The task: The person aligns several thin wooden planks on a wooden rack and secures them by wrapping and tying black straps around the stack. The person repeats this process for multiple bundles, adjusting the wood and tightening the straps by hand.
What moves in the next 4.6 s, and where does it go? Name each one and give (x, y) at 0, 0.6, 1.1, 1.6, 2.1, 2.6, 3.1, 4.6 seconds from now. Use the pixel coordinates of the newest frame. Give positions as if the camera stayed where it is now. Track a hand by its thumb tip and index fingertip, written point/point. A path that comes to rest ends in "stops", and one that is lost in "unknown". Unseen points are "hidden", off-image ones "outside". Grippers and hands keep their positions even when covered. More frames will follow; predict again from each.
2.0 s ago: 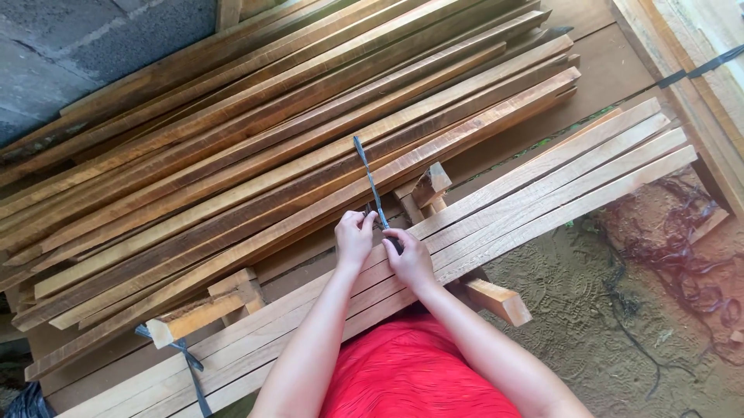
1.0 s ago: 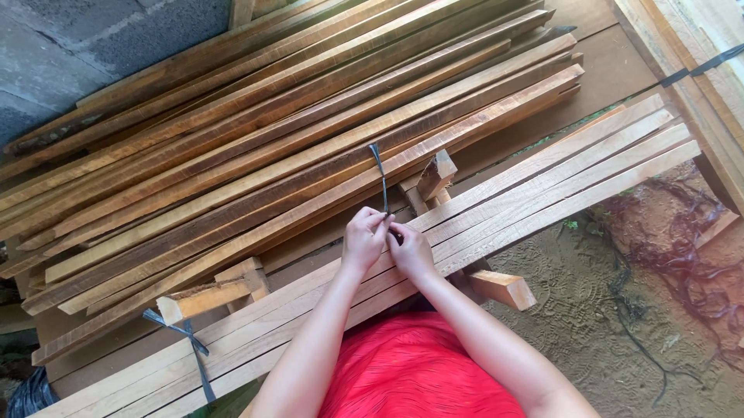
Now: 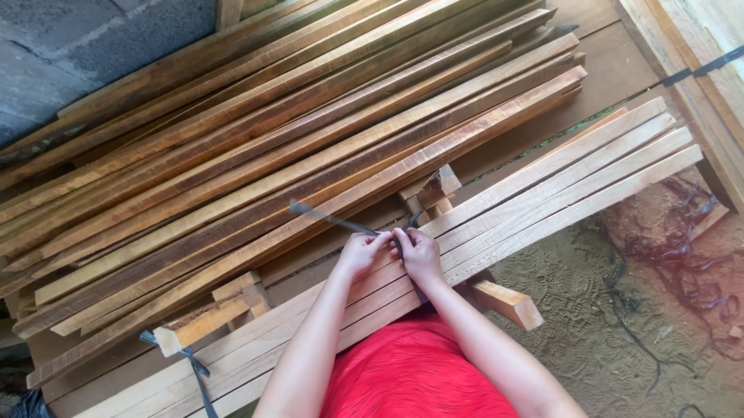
left hand: (387, 233)/(390, 243) (386, 241)/(388, 239) (386, 240)/(386, 242) (383, 223)/(391, 230) (379, 215)/(387, 224) stops
right hand: (396, 231)/(391, 239) (396, 243)/(393, 238) (394, 261)/(394, 260) (390, 240)/(385, 236) (402, 257)/(398, 248) (401, 252)/(399, 245) (402, 260)/(396, 251) (394, 247)/(396, 236)

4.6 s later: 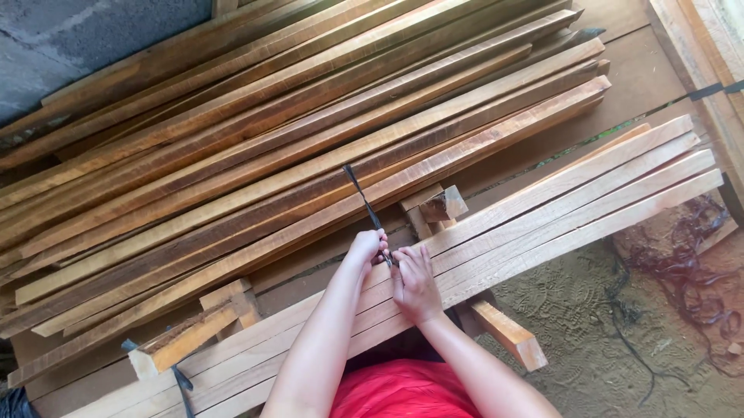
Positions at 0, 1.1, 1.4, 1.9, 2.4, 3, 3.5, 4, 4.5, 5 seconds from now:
left hand: (381, 228)/(385, 237) (378, 220)/(384, 234) (395, 299)/(374, 260) (396, 327)/(382, 270) (387, 243)/(383, 254) (384, 229)/(390, 242) (383, 228)/(389, 241) (386, 232)/(391, 241) (381, 233)/(387, 239) (381, 230)/(386, 236)
right hand: (392, 267)/(395, 255) (394, 277)/(391, 268) (393, 277)/(391, 268) (392, 280)/(391, 272) (392, 278)/(392, 271) (397, 272)/(398, 266) (397, 270)/(398, 261) (396, 273)/(397, 262) (395, 276)/(392, 267) (395, 284)/(394, 283)

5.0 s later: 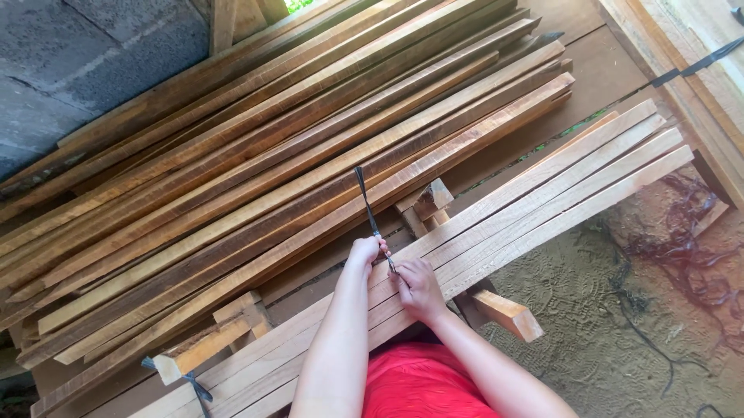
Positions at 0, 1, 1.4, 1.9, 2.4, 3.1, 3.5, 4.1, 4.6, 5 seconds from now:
black plastic strap: (389, 262) (373, 251) (383, 246) (383, 246) (389, 239) (386, 242) (390, 245) stops
left hand: (378, 235)/(384, 241) (373, 246)/(372, 246) (360, 225)/(371, 238) (383, 239)/(390, 245) (382, 241)/(388, 248) (384, 247)/(386, 246) stops
right hand: (394, 278)/(393, 277) (373, 258)/(378, 251) (381, 251)/(379, 253) (383, 252)/(379, 248) (387, 242)/(385, 249) (386, 254)/(383, 240) (388, 251)/(388, 247) (383, 256)/(397, 257) (387, 256)/(396, 253) (389, 254)/(401, 255)

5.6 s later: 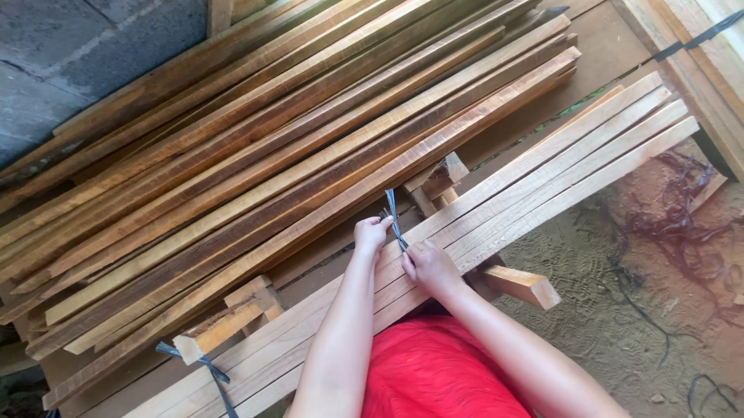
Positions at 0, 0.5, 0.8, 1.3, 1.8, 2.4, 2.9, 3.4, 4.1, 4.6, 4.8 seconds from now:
left hand: (394, 221)/(392, 225) (395, 222)/(398, 227) (394, 221)/(396, 228) (395, 219)/(399, 226) (393, 219)/(394, 225) (391, 219)/(388, 228) (390, 219)/(391, 220) (404, 233)/(403, 239) (397, 256)/(387, 250) (391, 318)/(384, 268) (396, 320)/(388, 270)
right hand: (406, 260)/(413, 262) (404, 252)/(412, 255) (402, 245)/(406, 245) (409, 241)/(409, 244) (408, 237)/(407, 241) (410, 257)/(412, 262) (393, 229)/(395, 224) (394, 216)/(396, 219) (400, 234)/(406, 218) (420, 312)/(414, 252) (426, 309)/(416, 251)

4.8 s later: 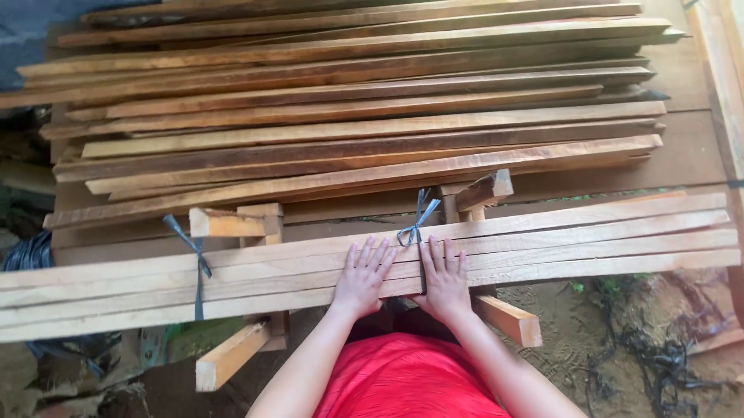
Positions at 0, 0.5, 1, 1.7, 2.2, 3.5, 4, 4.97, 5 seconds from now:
bundle of pale wooden planks: (363, 268) (363, 268) (339, 273) (336, 259) (307, 269) (276, 268) (324, 261) (331, 261) (331, 265)
left hand: (379, 298)/(391, 248) (351, 296)/(359, 302) (301, 290)/(308, 287) (297, 280)/(307, 281) (186, 327)/(199, 300) (158, 308)/(181, 304) (300, 359)/(308, 350) (297, 287)/(322, 283) (298, 290)/(322, 284)
right hand: (411, 300)/(424, 242) (407, 287)/(406, 291) (421, 277)/(420, 290) (391, 282)/(400, 291) (238, 287)/(241, 272) (163, 282)/(161, 258) (354, 249)/(373, 216) (349, 255)/(372, 227) (349, 258)/(372, 230)

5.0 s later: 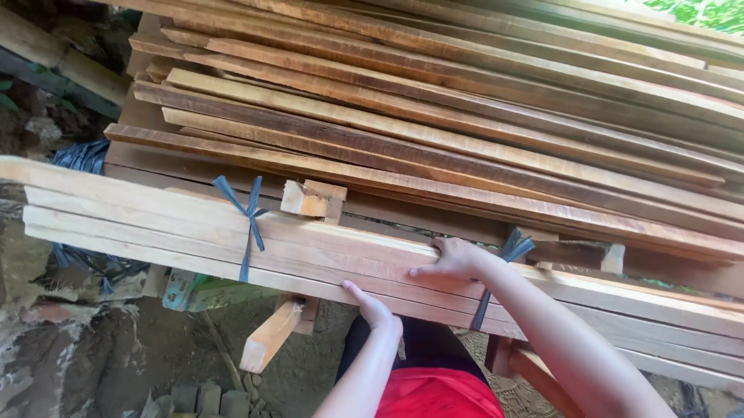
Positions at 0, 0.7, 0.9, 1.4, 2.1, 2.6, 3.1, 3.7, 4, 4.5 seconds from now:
bundle of pale wooden planks: (384, 272) (357, 314) (378, 322) (411, 306) (413, 305) (425, 329) (396, 319) (354, 316) (340, 303) (303, 296)
left hand: (343, 285)/(359, 281) (357, 338)/(368, 340) (395, 355)/(402, 365) (523, 308)/(504, 301) (522, 303)/(489, 307) (409, 347)/(409, 281) (372, 322)/(390, 297) (337, 360)/(328, 322) (152, 287)/(124, 294) (174, 275)/(218, 253)
right hand: (413, 277)/(434, 250) (389, 342)/(420, 306) (395, 341)/(420, 307) (505, 340)/(478, 323) (521, 323)/(480, 305) (424, 360)/(454, 318) (402, 349)/(420, 314) (330, 309)/(331, 278) (229, 271)/(251, 254) (194, 262)/(220, 260)

